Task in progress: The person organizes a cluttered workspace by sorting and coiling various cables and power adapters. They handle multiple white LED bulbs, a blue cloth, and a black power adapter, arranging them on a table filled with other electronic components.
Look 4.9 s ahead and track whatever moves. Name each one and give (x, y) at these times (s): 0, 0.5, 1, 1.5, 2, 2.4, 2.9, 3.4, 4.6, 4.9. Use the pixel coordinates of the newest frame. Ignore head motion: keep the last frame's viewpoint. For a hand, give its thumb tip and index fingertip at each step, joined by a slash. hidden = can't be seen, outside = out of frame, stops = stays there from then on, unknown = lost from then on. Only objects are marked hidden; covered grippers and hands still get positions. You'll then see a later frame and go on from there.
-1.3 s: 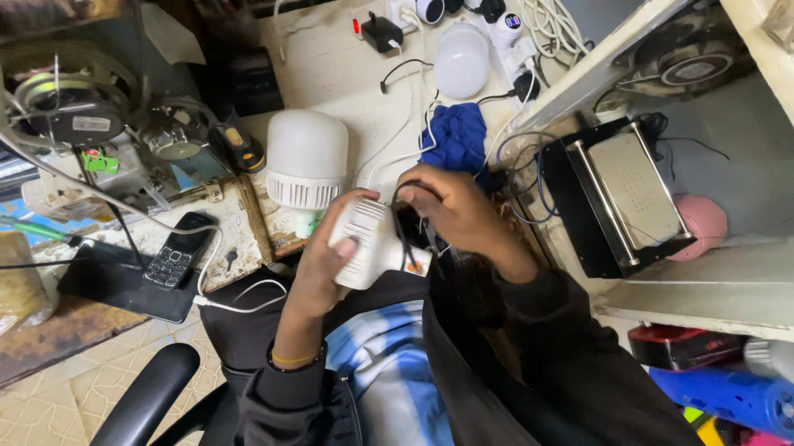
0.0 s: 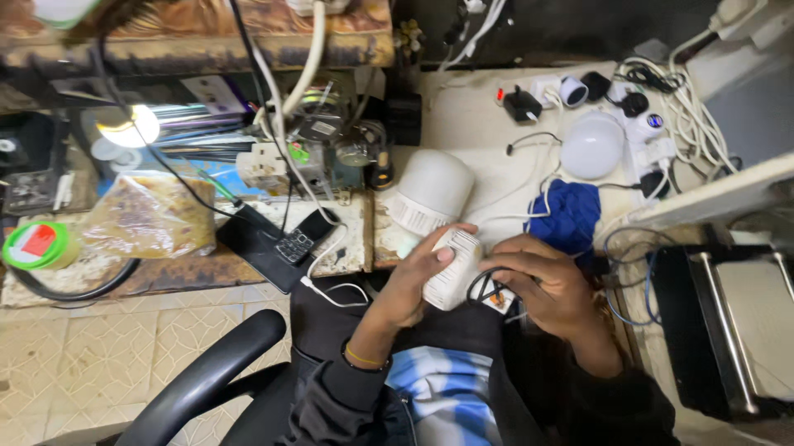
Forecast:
white LED bulb with black USB cable: (457, 270) (467, 253) (522, 123) (452, 89) (458, 92) stops
black power adapter: (521, 105) (521, 105) (521, 105) (521, 105) (521, 105) (526, 107) hidden hidden hidden (534, 74)
left hand: (451, 258)/(467, 229) (430, 237)/(467, 221) (464, 322)/(484, 332) (408, 312)/(419, 314) (413, 314)/(425, 314) (412, 308)/(424, 310) stops
right hand: (493, 279)/(482, 272) (445, 302)/(483, 251) (493, 149)/(542, 113) (435, 98)/(485, 57) (554, 114)/(547, 95) (498, 140)/(535, 98) (510, 96)/(535, 82) (525, 64)/(541, 44) (513, 63)/(550, 33) (522, 59)/(557, 35)

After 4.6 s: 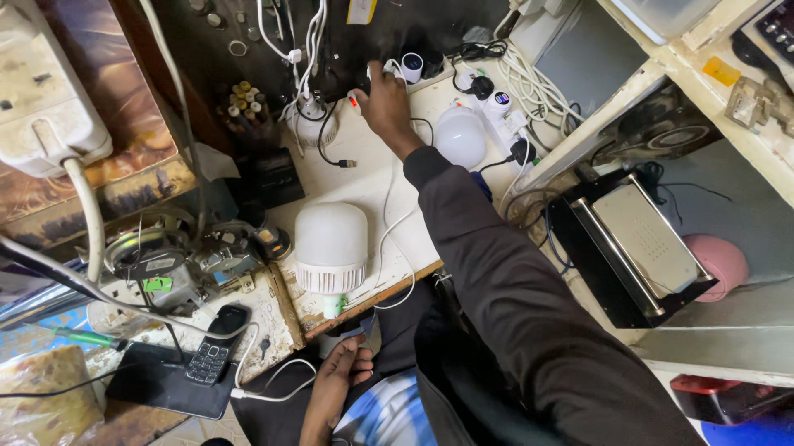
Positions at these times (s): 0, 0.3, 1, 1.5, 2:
large white LED bulb with green base: (331, 251) (331, 251) (331, 251) (328, 246) (420, 118)
right hand: (344, 88)/(364, 52) (348, 85)/(370, 52) (368, 326)/(359, 309) (326, 313)/(331, 320) (457, 155)/(459, 105)

